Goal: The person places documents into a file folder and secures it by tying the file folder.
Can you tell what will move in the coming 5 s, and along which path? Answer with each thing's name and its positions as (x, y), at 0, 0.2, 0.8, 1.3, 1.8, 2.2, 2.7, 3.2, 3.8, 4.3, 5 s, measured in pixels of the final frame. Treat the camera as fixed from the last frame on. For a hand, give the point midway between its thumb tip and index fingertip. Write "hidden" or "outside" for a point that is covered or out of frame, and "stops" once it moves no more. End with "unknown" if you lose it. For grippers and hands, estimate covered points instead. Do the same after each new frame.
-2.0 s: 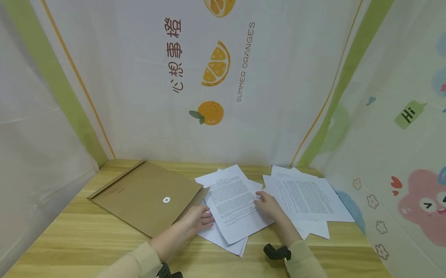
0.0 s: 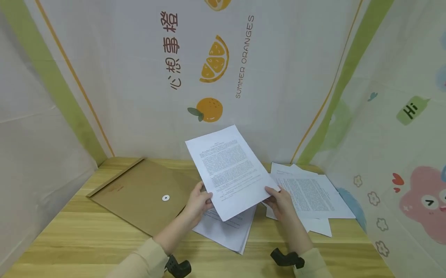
thin stack of printed sheets: (229, 170) (228, 166) (227, 167) (230, 180) (234, 189) (236, 197) (233, 213) (234, 218) (234, 221) (228, 220) (221, 210)
left hand: (206, 187) (207, 186) (198, 180) (179, 177) (178, 188) (181, 195) (177, 206) (175, 214) (173, 210) (170, 215) (172, 221)
right hand: (264, 186) (261, 185) (254, 193) (265, 197) (270, 200) (272, 208) (270, 221) (270, 224) (270, 227) (265, 224) (258, 216)

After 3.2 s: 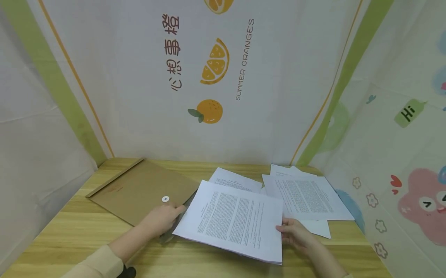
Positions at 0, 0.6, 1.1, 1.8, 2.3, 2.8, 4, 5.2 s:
thin stack of printed sheets: (233, 219) (234, 223) (228, 221) (220, 211) (209, 215) (195, 215) (184, 211) (183, 198)
right hand: (269, 225) (270, 228) (265, 226) (258, 217) (240, 221) (221, 221) (194, 209) (178, 207)

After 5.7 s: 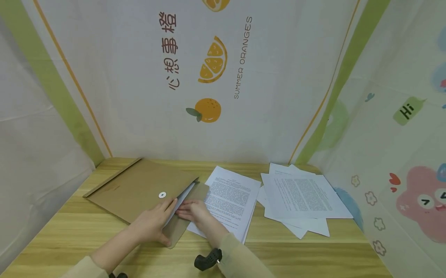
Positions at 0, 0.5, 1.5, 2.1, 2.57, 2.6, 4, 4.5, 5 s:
thick stack of printed sheets: (227, 204) (227, 204) (227, 204) (226, 207) (227, 207) (227, 207) (226, 200) (229, 194) (228, 194)
left hand: (171, 222) (170, 219) (199, 214) (202, 217) (197, 206) (196, 205) (200, 197) (199, 181) (195, 175)
right hand: (179, 206) (188, 206) (234, 192) (248, 198) (250, 202) (250, 202) (244, 207) (255, 196) (261, 196)

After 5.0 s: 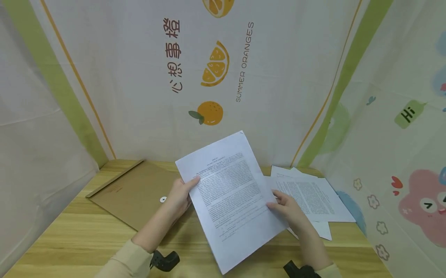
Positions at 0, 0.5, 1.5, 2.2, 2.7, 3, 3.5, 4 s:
thick stack of printed sheets: (230, 195) (219, 173) (229, 202) (231, 213) (232, 216) (232, 217) (229, 222) (220, 215)
left hand: (197, 176) (183, 171) (174, 197) (170, 218) (167, 217) (168, 215) (170, 218) (170, 221)
right hand: (263, 198) (260, 196) (262, 217) (265, 223) (267, 226) (267, 228) (265, 228) (257, 221)

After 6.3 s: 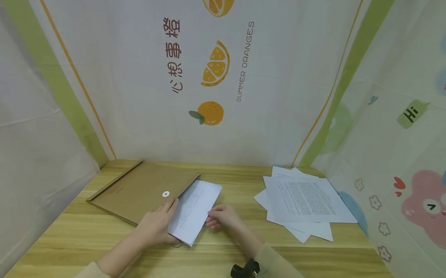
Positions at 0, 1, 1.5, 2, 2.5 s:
thick stack of printed sheets: (186, 208) (185, 200) (185, 199) hidden hidden
left hand: (174, 221) (175, 222) (175, 222) (178, 218) (191, 216)
right hand: (203, 215) (183, 207) (183, 207) (192, 208) (213, 204)

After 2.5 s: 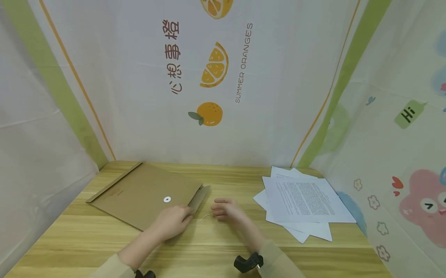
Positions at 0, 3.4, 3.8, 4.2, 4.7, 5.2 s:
thin stack of printed sheets: (309, 199) (305, 198) (300, 201) (296, 203) (294, 190) (287, 184)
left hand: (190, 216) (264, 193) (263, 196) (265, 207) (257, 198) (246, 191)
right hand: (213, 205) (335, 203) (335, 203) (331, 203) (331, 201) (329, 195)

